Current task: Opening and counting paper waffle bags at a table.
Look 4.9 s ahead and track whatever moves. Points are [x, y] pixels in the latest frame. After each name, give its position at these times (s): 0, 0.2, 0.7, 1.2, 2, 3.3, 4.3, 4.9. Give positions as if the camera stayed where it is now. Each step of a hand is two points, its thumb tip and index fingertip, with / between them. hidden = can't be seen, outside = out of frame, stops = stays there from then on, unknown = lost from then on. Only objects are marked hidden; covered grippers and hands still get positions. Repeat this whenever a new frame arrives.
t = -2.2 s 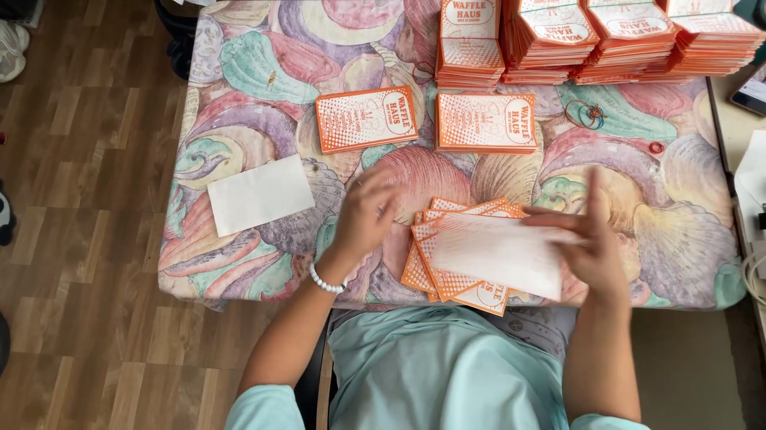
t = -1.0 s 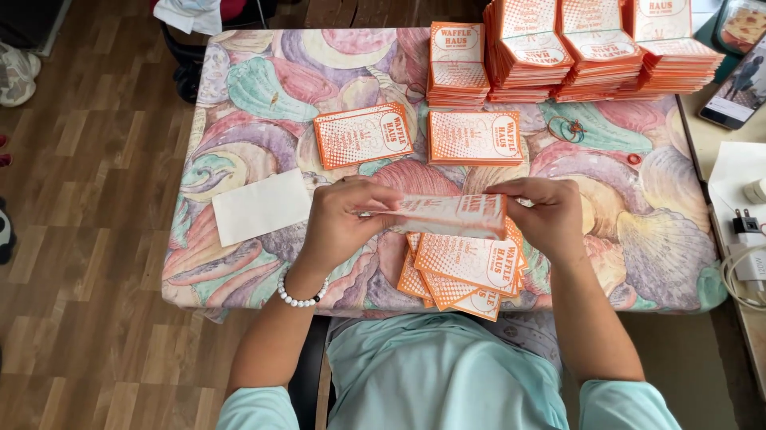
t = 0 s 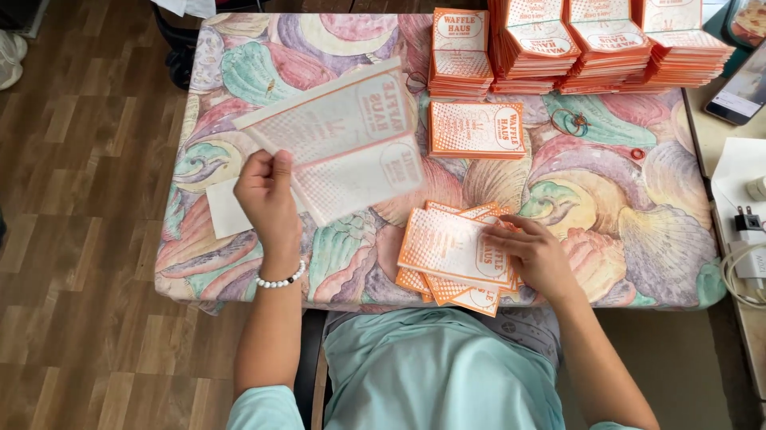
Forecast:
orange and white waffle bag: [345, 146] [390, 178] [460, 228] [424, 201] [455, 262] hidden hidden hidden
orange and white waffle bag: [361, 124] [361, 124] [361, 124] [361, 124] [361, 124] [462, 206] [615, 171] [544, 231]
left hand: [283, 151]/[287, 157] [332, 165]/[333, 173] [395, 198]/[394, 200] [357, 183]/[365, 180] [353, 159]/[359, 150] [392, 191]/[392, 184] [393, 224]/[411, 229] [416, 201]/[423, 199]
right hand: [512, 243]/[485, 239] [534, 243]/[505, 235] [515, 217]/[519, 225] [512, 253]/[487, 252] [469, 288]/[477, 248] [512, 188]/[514, 178] [645, 193]/[656, 191] [617, 220]/[623, 199]

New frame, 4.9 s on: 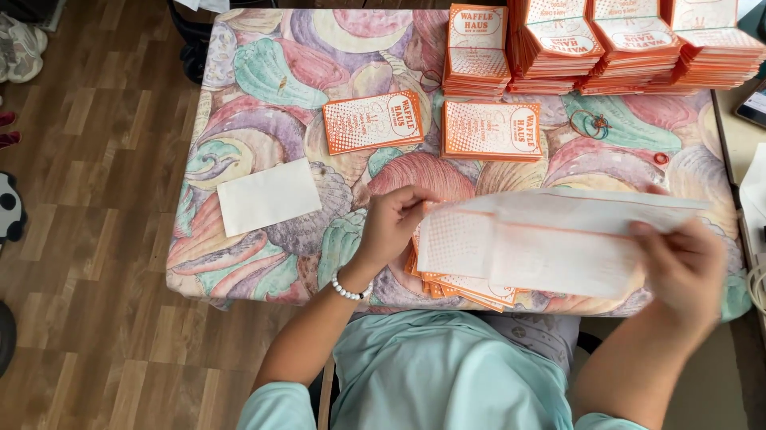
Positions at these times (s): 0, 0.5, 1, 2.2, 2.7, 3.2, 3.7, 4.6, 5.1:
orange and white waffle bag: [563, 239] [556, 255] [479, 287] stops
orange and white waffle bag: [372, 121] [372, 121] [372, 121] [372, 121] [377, 120] [414, 168] [455, 214] [483, 211] [667, 156]
left hand: [429, 204]/[437, 201] [400, 226]/[430, 220] [456, 279]/[434, 217] [459, 281]/[418, 209] [361, 147]/[363, 142] [383, 172]/[377, 163] [413, 184]/[400, 175] [418, 189]/[418, 185] [417, 230]/[424, 225]
right hand: [639, 227]/[646, 205] [604, 235]/[605, 221] [485, 262]/[478, 197] [477, 260]/[480, 220] [480, 244]/[480, 198] [492, 201]/[506, 157] [502, 212]/[512, 194] [527, 194]/[533, 204] [741, 182]/[735, 174]

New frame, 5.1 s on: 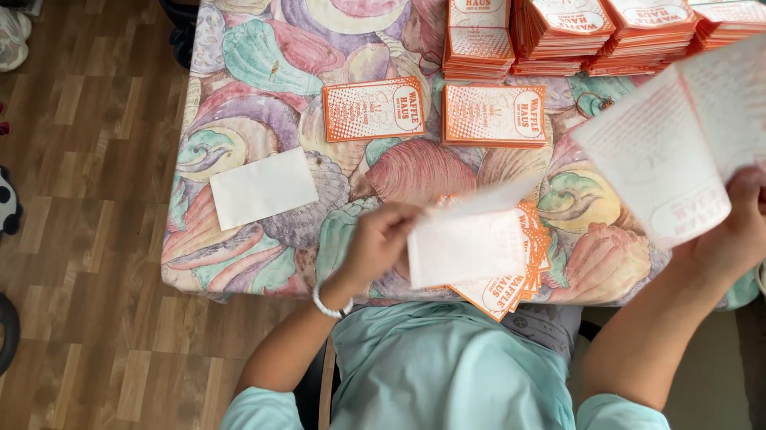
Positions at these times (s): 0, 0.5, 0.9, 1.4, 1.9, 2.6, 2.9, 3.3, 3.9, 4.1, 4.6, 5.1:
bunch of orange and white waffle bags: [500, 269] [500, 269] [500, 269] [483, 265] [462, 247] [477, 218] [471, 207] [470, 206] [486, 203] stops
orange and white waffle bag: [676, 143] [397, 113] [385, 127] stops
left hand: [414, 222]/[422, 217] [447, 249]/[437, 208] [455, 254]/[428, 204] [458, 260]/[430, 205] [457, 240]/[416, 177] [425, 221]/[419, 209] [425, 229]/[417, 195] [434, 210]/[415, 172] [430, 177]/[437, 179] [430, 172]/[440, 175] [451, 178]/[443, 161] [439, 189]/[444, 163]
right hand: [752, 169]/[746, 161] [462, 110]/[440, 101] [466, 216]/[463, 178] [475, 256]/[487, 222] [485, 236]/[473, 205] [510, 235]/[549, 149] [491, 221]/[515, 183] [504, 208]/[560, 155] [519, 204]/[596, 171] [495, 217]/[560, 159] [501, 220]/[558, 160] [510, 224]/[553, 165]

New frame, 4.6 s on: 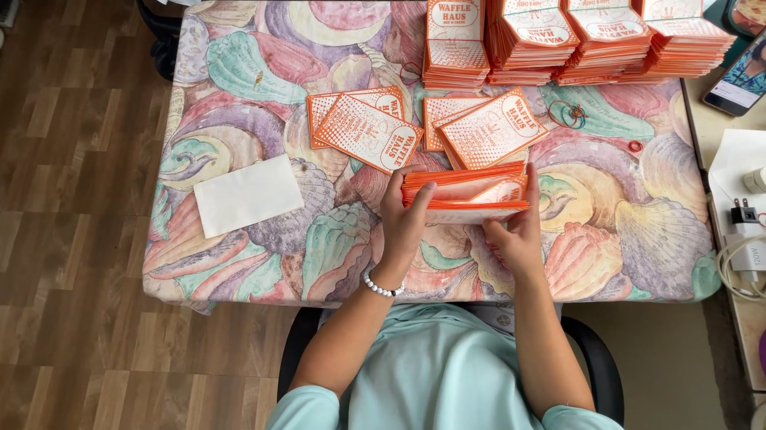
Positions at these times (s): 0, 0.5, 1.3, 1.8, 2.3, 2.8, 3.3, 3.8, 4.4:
bunch of orange and white waffle bags: [467, 196] [468, 200] [467, 204] [467, 231] [469, 222] [467, 224] [462, 223] [452, 224] [452, 224]
left hand: [433, 181]/[425, 165] [422, 191]/[426, 167] [414, 190]/[428, 164] [461, 215]/[415, 146] [423, 260]/[473, 184] [424, 260]/[469, 185] [423, 260]/[464, 181] [422, 260]/[458, 179] [436, 281]/[452, 179]
right hand: [482, 222]/[534, 163] [491, 226]/[530, 168] [494, 222]/[516, 170] [500, 234]/[497, 215] [493, 225]/[499, 188] [479, 268]/[479, 187] [487, 262]/[467, 188] [466, 217]/[458, 183] [453, 221]/[455, 189]

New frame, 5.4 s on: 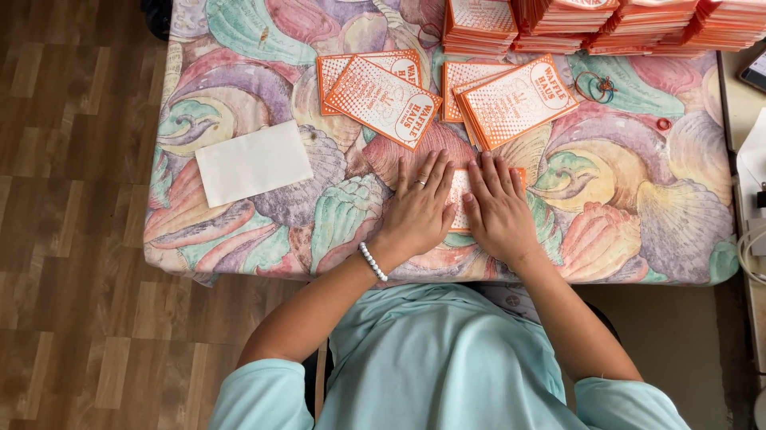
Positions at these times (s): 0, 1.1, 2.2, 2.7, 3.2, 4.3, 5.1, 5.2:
bunch of orange and white waffle bags: [462, 199] [467, 199] [469, 199] [476, 200] [484, 203] [471, 191] [520, 184] [547, 177]
left hand: [456, 206]/[452, 165] [434, 236]/[440, 188] [454, 214]/[446, 166] [452, 215]/[446, 168] [452, 213]/[451, 165] [434, 193]/[425, 166] [400, 169]/[410, 159] [407, 157]/[432, 162]
right hand: [465, 197]/[471, 163] [490, 239]/[477, 166] [453, 238]/[455, 176] [503, 194]/[500, 165] [519, 199]/[506, 162] [505, 210]/[526, 144] [559, 182]/[579, 186] [598, 184]/[612, 182]

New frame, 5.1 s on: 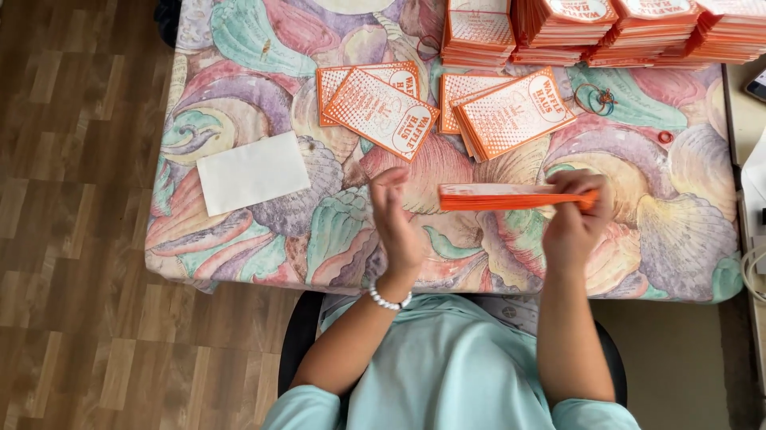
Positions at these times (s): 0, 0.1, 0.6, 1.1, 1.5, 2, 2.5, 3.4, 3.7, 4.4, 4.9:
bunch of orange and white waffle bags: [515, 197] [541, 191] [520, 127] [504, 99] [503, 91] [503, 90] [506, 90] [529, 72] [527, 71] [560, 82] [557, 85]
stack of orange and white waffle bags: [512, 113] [512, 113] [512, 113] [512, 113] [526, 117] [523, 118] [533, 106] stops
left hand: [391, 183]/[403, 172] [399, 169]/[426, 174] [482, 151]/[474, 152] [472, 110]/[450, 106] [471, 96]/[446, 84] [462, 91]/[442, 80] [467, 89]/[444, 76] [490, 72]/[475, 70] [494, 64]/[479, 61] [467, 109]/[465, 111] [465, 111]/[466, 110]
right hand: [553, 196]/[574, 200] [592, 199]/[605, 198] [564, 132]/[573, 122] [555, 129]/[549, 101] [533, 139]/[544, 107] [515, 137]/[538, 110] [523, 130]/[555, 86] [542, 88]/[559, 85] [545, 91]/[562, 89] [584, 101]/[592, 109] [581, 102]/[594, 121]

